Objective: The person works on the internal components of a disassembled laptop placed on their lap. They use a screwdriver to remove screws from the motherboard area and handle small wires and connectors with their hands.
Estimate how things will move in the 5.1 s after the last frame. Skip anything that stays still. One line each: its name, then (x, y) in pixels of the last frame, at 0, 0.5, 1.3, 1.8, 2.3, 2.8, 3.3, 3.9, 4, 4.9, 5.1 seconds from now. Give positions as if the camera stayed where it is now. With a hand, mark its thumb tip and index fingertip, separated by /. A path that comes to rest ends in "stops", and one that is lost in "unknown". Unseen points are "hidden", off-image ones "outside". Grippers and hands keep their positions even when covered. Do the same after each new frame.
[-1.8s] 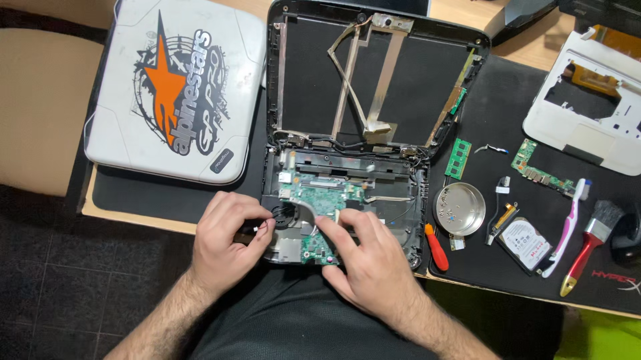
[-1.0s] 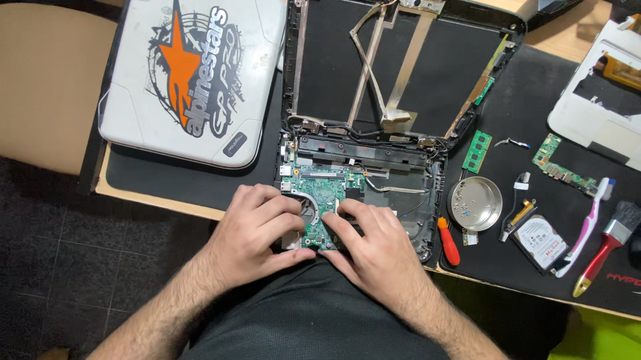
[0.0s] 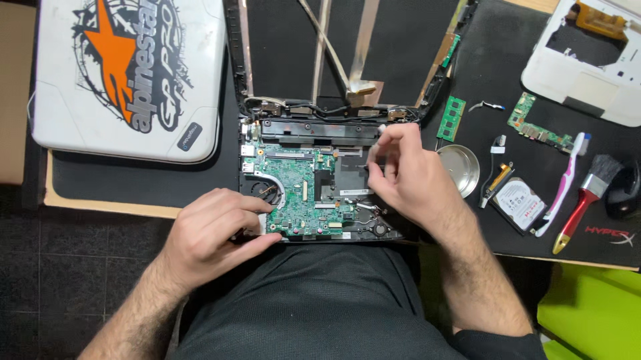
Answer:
grey cable with white connector: (382, 135) (370, 165) (366, 169) (363, 168) (356, 175) (352, 172) (352, 172) (354, 173) (354, 172) (358, 171) (370, 167)
left hand: (280, 232)/(257, 237) (281, 229)/(258, 233) (278, 228)/(258, 229) (277, 228)/(257, 231) (278, 226)/(260, 228) (277, 227)/(259, 229) (278, 229)/(260, 229) (283, 226)/(266, 226) stops
right hand: (376, 168)/(386, 146) (371, 214)/(350, 187) (361, 206)/(360, 198) (356, 201)/(361, 198) (358, 205)/(357, 199) (354, 207)/(352, 200) (352, 199)/(357, 200) (360, 199)/(357, 198) (362, 200)/(360, 199) (351, 215)/(353, 203) (350, 214)/(349, 203)

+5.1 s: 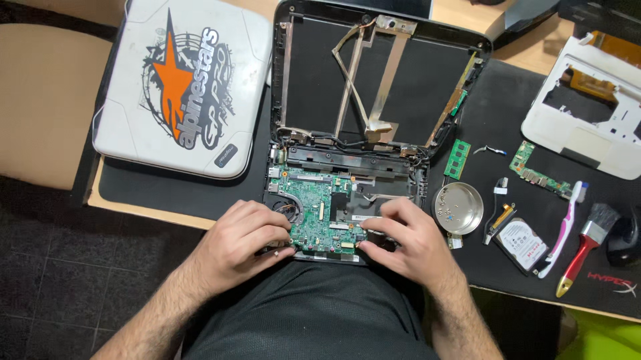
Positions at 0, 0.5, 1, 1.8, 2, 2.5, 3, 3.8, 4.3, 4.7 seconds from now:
green laptop motherboard: (316, 212) (312, 213) (309, 213) (319, 205) (320, 205) (313, 204) (317, 197) (308, 201) (308, 199) (311, 191)
thin black wires with white connectors: (285, 210) (283, 212) (279, 211) (288, 209) (287, 207) (282, 205) (286, 204) (281, 203) (308, 200) (329, 198)
left hand: (294, 245)/(288, 239) (292, 251)/(282, 241) (289, 250)/(278, 241) (301, 245)/(296, 239) (301, 246)/(296, 238) (290, 241)/(283, 233) (288, 237)/(284, 215) (279, 224)/(280, 209) (316, 245)/(315, 225) (337, 248)/(335, 209)
right hand: (361, 238)/(362, 227) (355, 246)/(362, 230) (346, 266)/(347, 233) (358, 241)/(363, 214) (358, 242)/(364, 217) (333, 247)/(343, 229) (347, 236)/(358, 212) (330, 239)/(334, 219) (327, 241)/(340, 225) (348, 243)/(358, 237)

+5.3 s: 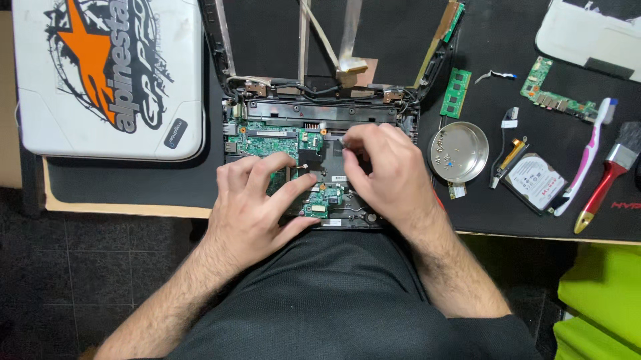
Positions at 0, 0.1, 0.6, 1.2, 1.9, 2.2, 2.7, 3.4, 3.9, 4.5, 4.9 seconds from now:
green laptop motherboard: (280, 165) (281, 167) (280, 167) (282, 172) (281, 170) (282, 170) (282, 172) (274, 174) (273, 173) (281, 183) (282, 180)
thin black wires with white connectors: (299, 166) (300, 166) (298, 166) (299, 165) (298, 162) (299, 160) (296, 161) (268, 172) stops
grey cable with white connector: (346, 141) (357, 126) (362, 158) stops
left hand: (319, 219)/(312, 179) (318, 219)/(311, 180) (319, 218)/(313, 179) (318, 217)/(316, 178) (317, 218)/(311, 177) (313, 217)/(310, 178) (314, 218)/(309, 177) (247, 190)/(244, 186) (222, 179)/(222, 170) (224, 192)/(225, 184) (242, 186)/(228, 167)
right hand: (348, 149)/(344, 141) (353, 151)/(352, 140) (360, 185)/(359, 178) (349, 182)/(353, 185) (361, 183)/(355, 181) (351, 190)/(363, 195) (343, 191)/(346, 190) (347, 208)/(342, 193) (313, 204)/(311, 190) (318, 213)/(322, 200) (320, 211)/(319, 208)

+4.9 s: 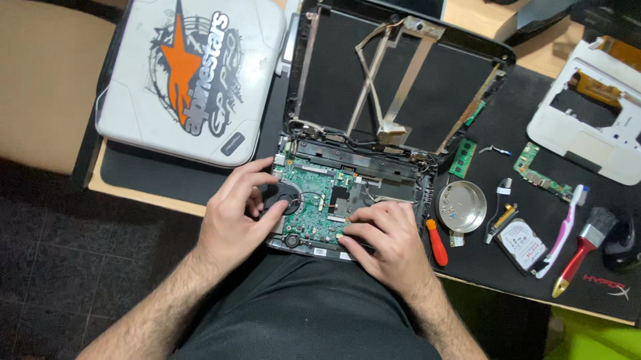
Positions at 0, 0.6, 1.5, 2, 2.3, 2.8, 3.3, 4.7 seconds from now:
green laptop motherboard: (317, 201) (314, 201) (315, 202) (317, 202) (323, 201) (328, 198) (326, 200) (332, 201)
left hand: (281, 200)/(274, 181) (291, 209)/(279, 177) (290, 205)/(280, 178) (302, 213)/(298, 203) (318, 204)/(340, 195) (319, 204)/(330, 204) stops
right hand: (344, 234)/(344, 232) (344, 234)/(344, 231) (342, 233)/(342, 232) (372, 228)/(372, 231) (374, 226)/(369, 228) (378, 220)/(376, 224) (385, 218)/(383, 218) (368, 223)/(366, 224)

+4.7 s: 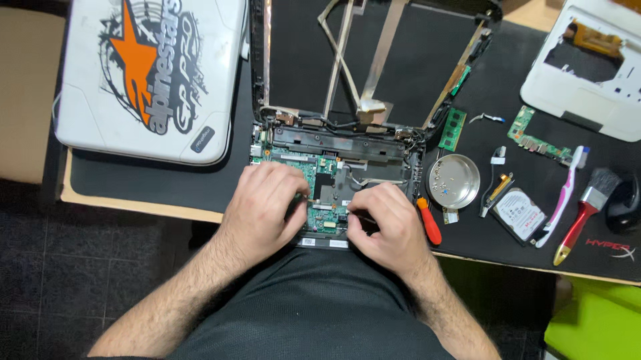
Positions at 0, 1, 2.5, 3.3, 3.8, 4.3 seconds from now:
left hand: (301, 197)/(307, 193) (313, 203)/(317, 199) (311, 201)/(313, 207) (302, 198)/(307, 192) (302, 195)/(308, 194) (306, 201)/(309, 203)
right hand: (350, 210)/(348, 210) (334, 223)/(337, 215) (335, 222)/(336, 217) (334, 221)/(336, 217) (333, 220)/(336, 217) (334, 219)/(335, 212)

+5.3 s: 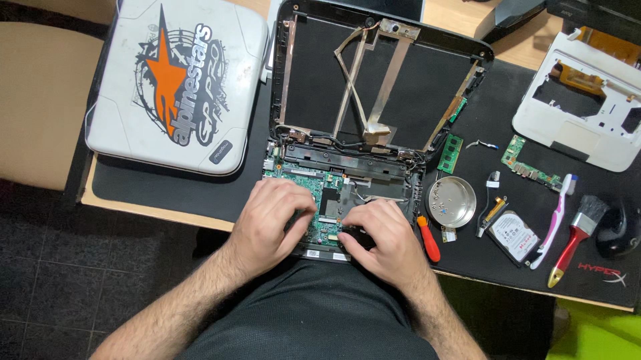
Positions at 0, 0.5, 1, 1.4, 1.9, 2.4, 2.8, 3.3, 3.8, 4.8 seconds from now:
red and orange screwdriver: (428, 240) (428, 240) (428, 240) (428, 240) (428, 240) (428, 240) (428, 240) (428, 240) (436, 246) (502, 230)
left hand: (311, 210)/(316, 209) (313, 211)/(316, 209) (313, 211)/(317, 209) (315, 211)/(319, 210) (315, 211)/(318, 210) (319, 219)/(316, 219) (315, 212)/(317, 212) (316, 218)/(310, 215) (297, 205)/(290, 209) (300, 203)/(293, 209)
right hand: (341, 230)/(341, 224) (340, 231)/(341, 226) (339, 232)/(341, 227) (339, 231)/(341, 226) (339, 231)/(342, 227) (341, 231)/(343, 227) (341, 232)/(344, 227) (416, 249)/(424, 248) (437, 252)/(443, 248) (483, 219)/(507, 221)

